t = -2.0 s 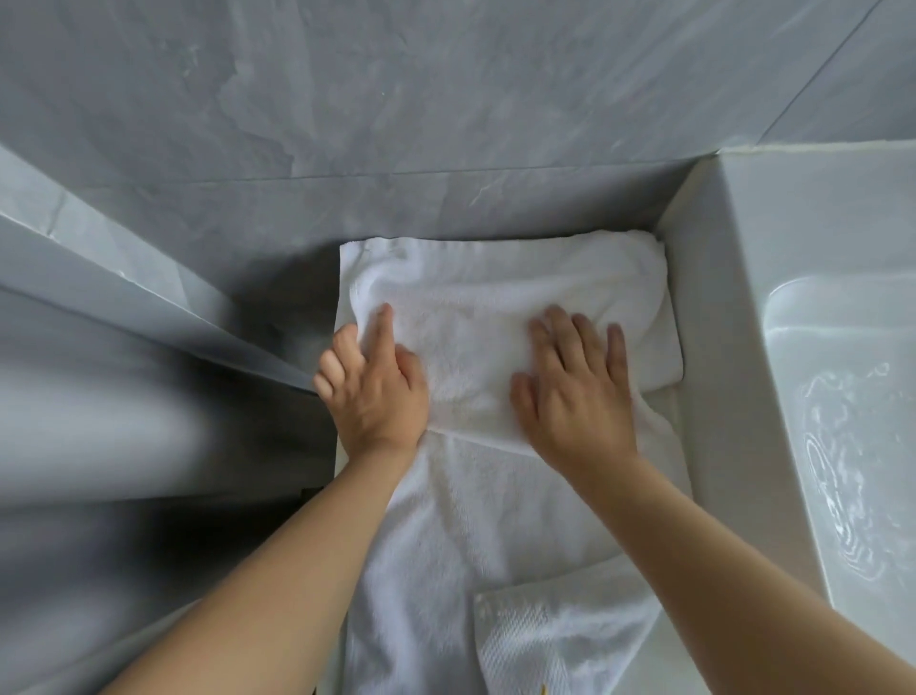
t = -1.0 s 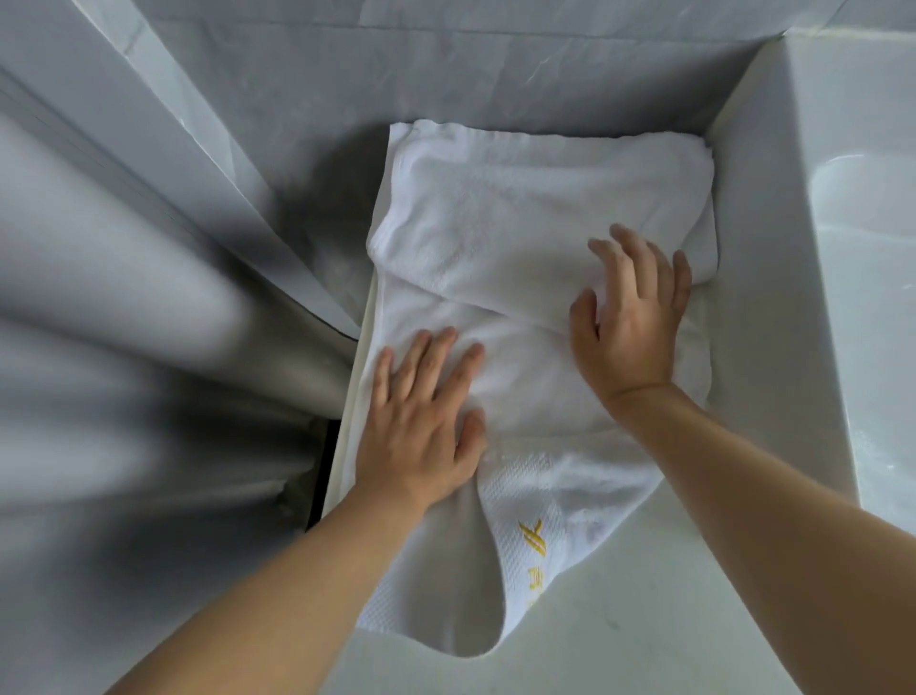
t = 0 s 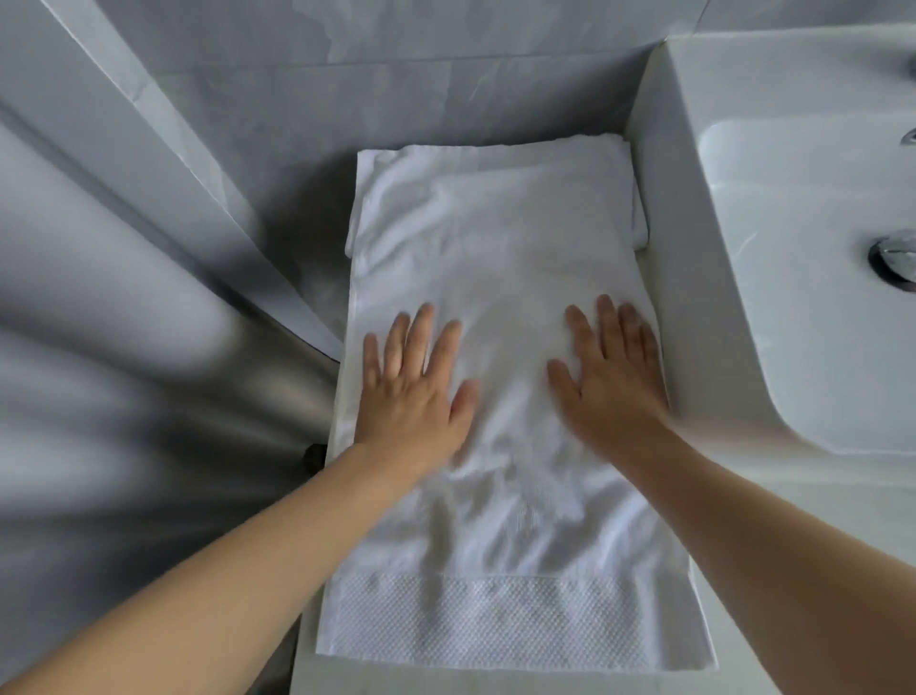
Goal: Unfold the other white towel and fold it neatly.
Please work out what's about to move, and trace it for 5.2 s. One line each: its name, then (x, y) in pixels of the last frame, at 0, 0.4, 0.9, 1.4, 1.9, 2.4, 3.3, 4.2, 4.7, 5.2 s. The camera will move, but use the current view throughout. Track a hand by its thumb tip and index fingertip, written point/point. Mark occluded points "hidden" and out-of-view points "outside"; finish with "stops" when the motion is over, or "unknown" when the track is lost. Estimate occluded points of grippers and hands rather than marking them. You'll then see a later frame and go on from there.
white hand towel with gold hotel logo: (504, 373) (505, 357) (519, 349) (539, 352) (542, 356) (537, 355) (537, 351) (506, 350) (506, 359) (496, 381)
left hand: (468, 380)/(452, 318) (516, 207)/(514, 170) (631, 189)/(606, 182) (626, 171)/(615, 172) (624, 167)/(612, 173) (620, 182)/(613, 175) (625, 195)/(622, 155) (479, 370)/(461, 315) (472, 360)/(455, 308) (461, 492)/(421, 420)
right hand: (556, 363)/(574, 313) (554, 368)/(567, 311) (559, 369)/(576, 313) (557, 366)/(574, 310) (559, 366)/(576, 311) (558, 366)/(575, 311) (559, 367)/(574, 313) (564, 363)/(573, 314) (577, 459)/(586, 402) (563, 497)/(575, 429)

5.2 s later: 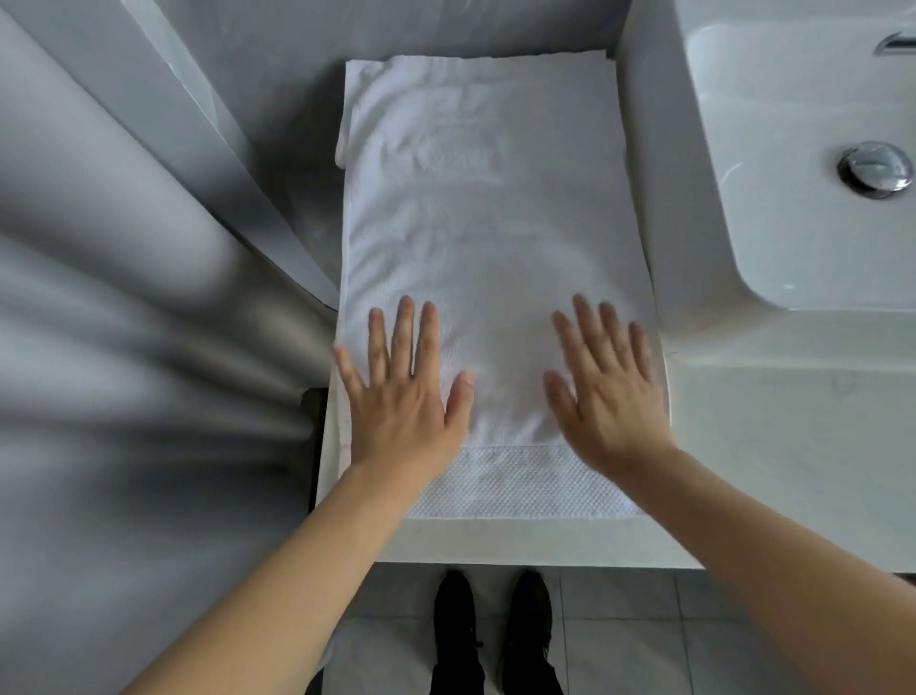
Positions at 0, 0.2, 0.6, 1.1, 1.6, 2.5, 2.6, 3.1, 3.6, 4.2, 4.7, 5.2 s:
white hand towel with gold hotel logo: (494, 272) (492, 272) (496, 267) (495, 272) (505, 254) (493, 186) (497, 172) (492, 181) (490, 181) (497, 188) (486, 170) (488, 181)
left hand: (462, 371)/(424, 310) (449, 403)/(409, 340) (429, 409)/(376, 354) (411, 378)/(362, 327) (396, 454)/(412, 455) (338, 116)/(350, 129) (344, 97)/(348, 127) (361, 88)/(362, 105) (376, 78)/(370, 79) (372, 64)/(364, 82) (405, 74)/(392, 49) (428, 119)/(411, 87)
right hand: (554, 374)/(565, 320) (570, 404)/(581, 343) (580, 409)/(598, 349) (573, 406)/(591, 343) (625, 462)/(593, 446) (648, 95)/(634, 100) (638, 68)/(628, 68) (600, 71)/(593, 79) (597, 80)/(584, 63) (569, 93)/(596, 80) (517, 102)/(522, 81) (531, 116)/(542, 87)

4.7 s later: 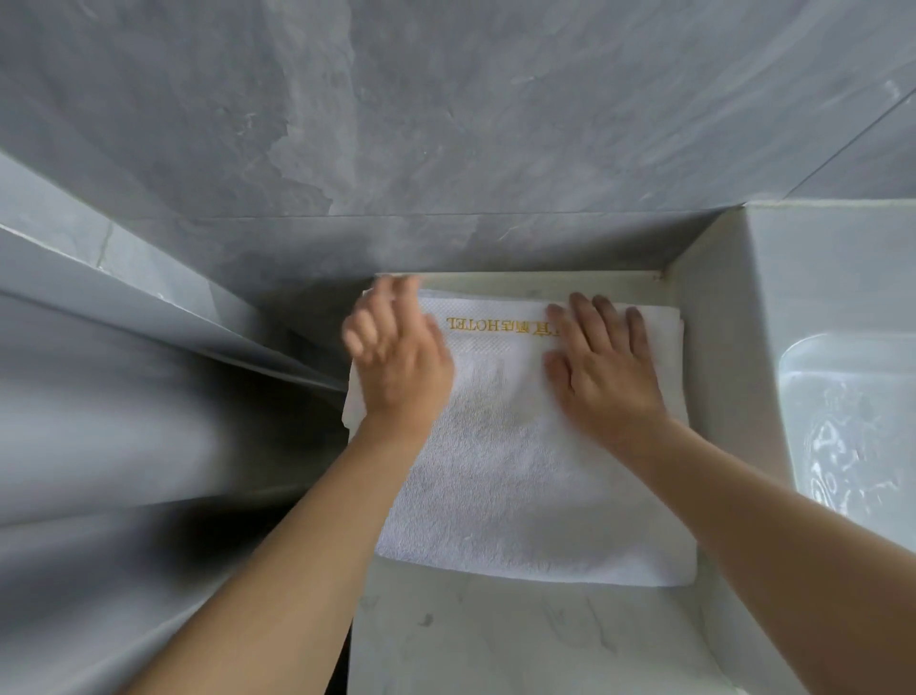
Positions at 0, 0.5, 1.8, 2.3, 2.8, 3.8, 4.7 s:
white hand towel with gold hotel logo: (518, 437) (520, 436) (520, 437) (521, 440) (524, 410) (509, 360) (515, 370)
left hand: (425, 320)/(409, 288) (451, 362)/(431, 309) (459, 484)/(418, 420) (440, 566)/(457, 487) (351, 441)/(339, 465) (379, 303)/(370, 316) (384, 307)/(380, 348)
right hand: (555, 350)/(560, 306) (571, 356)/(582, 306) (578, 538)/(591, 471) (591, 579)/(579, 504) (677, 465)/(652, 447) (574, 335)/(580, 286) (590, 342)/(614, 294)

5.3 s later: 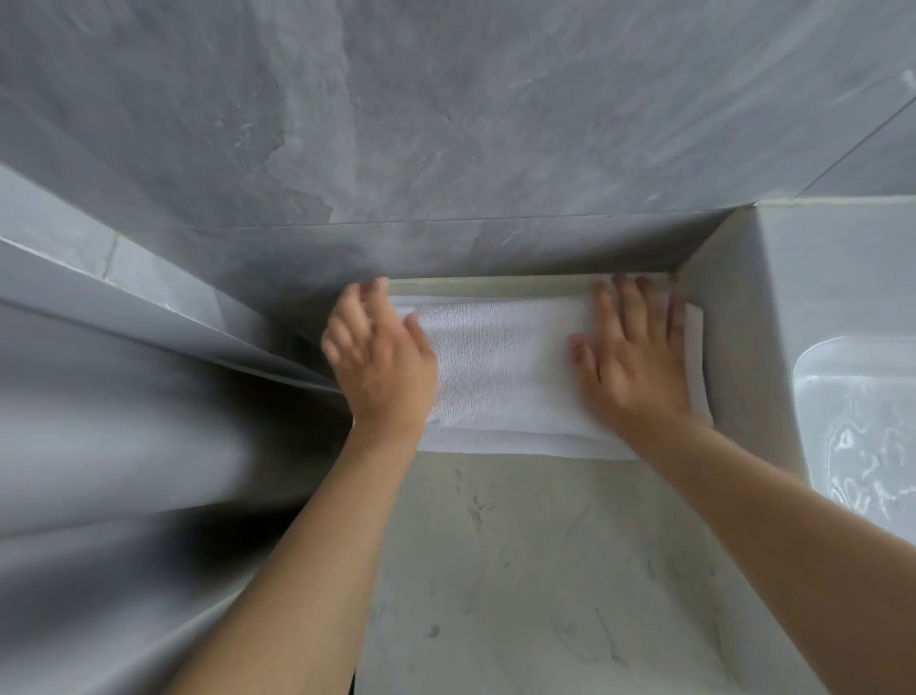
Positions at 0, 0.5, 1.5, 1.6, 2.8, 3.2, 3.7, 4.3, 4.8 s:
white hand towel with gold hotel logo: (518, 368) (531, 368) (530, 382) stops
left hand: (408, 322)/(381, 295) (475, 363)/(447, 306) (650, 559)/(618, 479) (741, 618)/(699, 529) outside outside outside unknown
right hand: (582, 337)/(604, 290) (593, 347)/(605, 297) (835, 619)/(851, 524) outside outside outside outside outside unknown

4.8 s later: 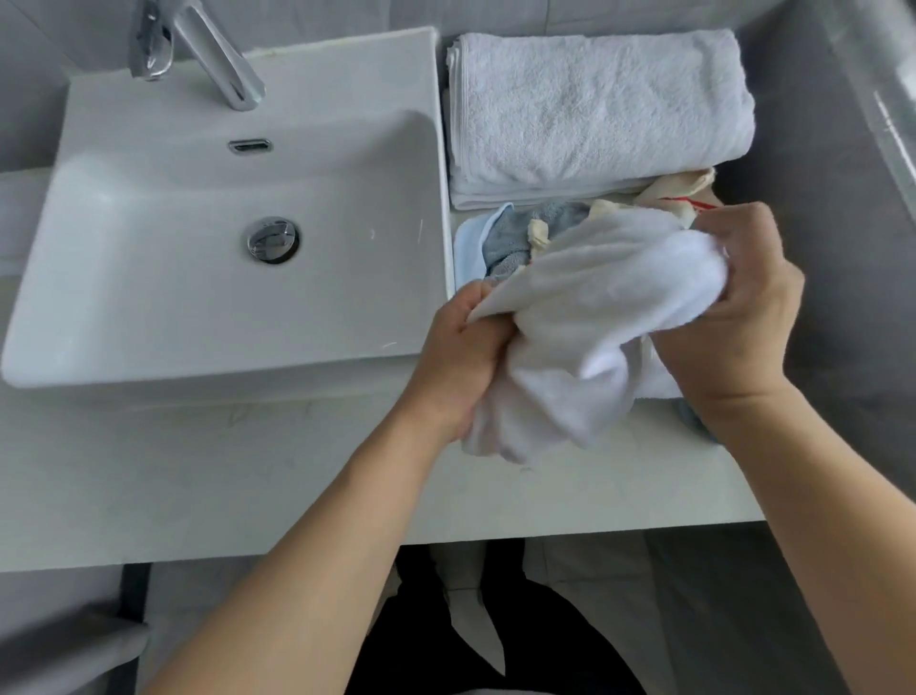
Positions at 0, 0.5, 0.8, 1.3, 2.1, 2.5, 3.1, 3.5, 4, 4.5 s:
white hand towel with textured border: (594, 315) (411, 367) (282, 402) (27, 406) (142, 463) (131, 454) (152, 426) (143, 415) (144, 354) (190, 330)
left hand: (520, 319)/(521, 323) (272, 381)/(260, 381) (42, 422)/(42, 434) outside outside outside outside outside outside outside
right hand: (641, 263)/(689, 248) (415, 411)/(443, 407) (190, 464)/(175, 472) outside outside/(0, 406) outside outside outside outside/(25, 193) (73, 146)/(90, 125)

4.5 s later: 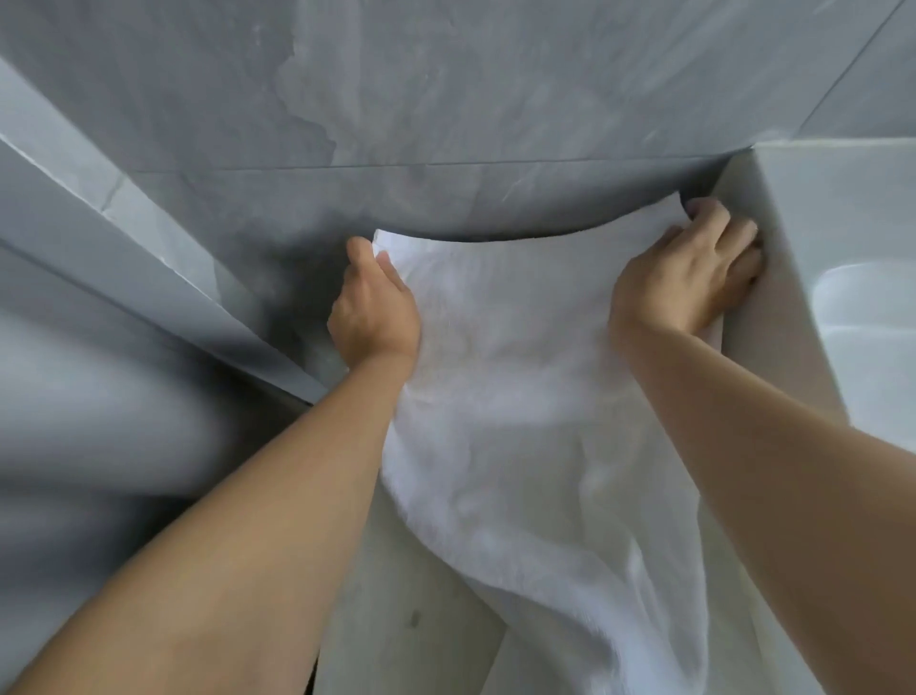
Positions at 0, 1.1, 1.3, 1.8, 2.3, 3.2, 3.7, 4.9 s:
white hand towel with textured border: (544, 459) (536, 465) (526, 483) (538, 496) (548, 507) (517, 592) (526, 607) outside
left hand: (376, 255)/(367, 264) (424, 433)/(434, 427) (366, 432)/(348, 438) (432, 490)/(408, 464) (430, 481)/(406, 457) (340, 558)/(378, 546) outside outside
right hand: (686, 237)/(705, 208) (570, 325)/(582, 274) (568, 326)/(581, 275) (582, 332)/(596, 281) (640, 571)/(651, 506) (643, 571)/(651, 501) (643, 567)/(667, 490) outside

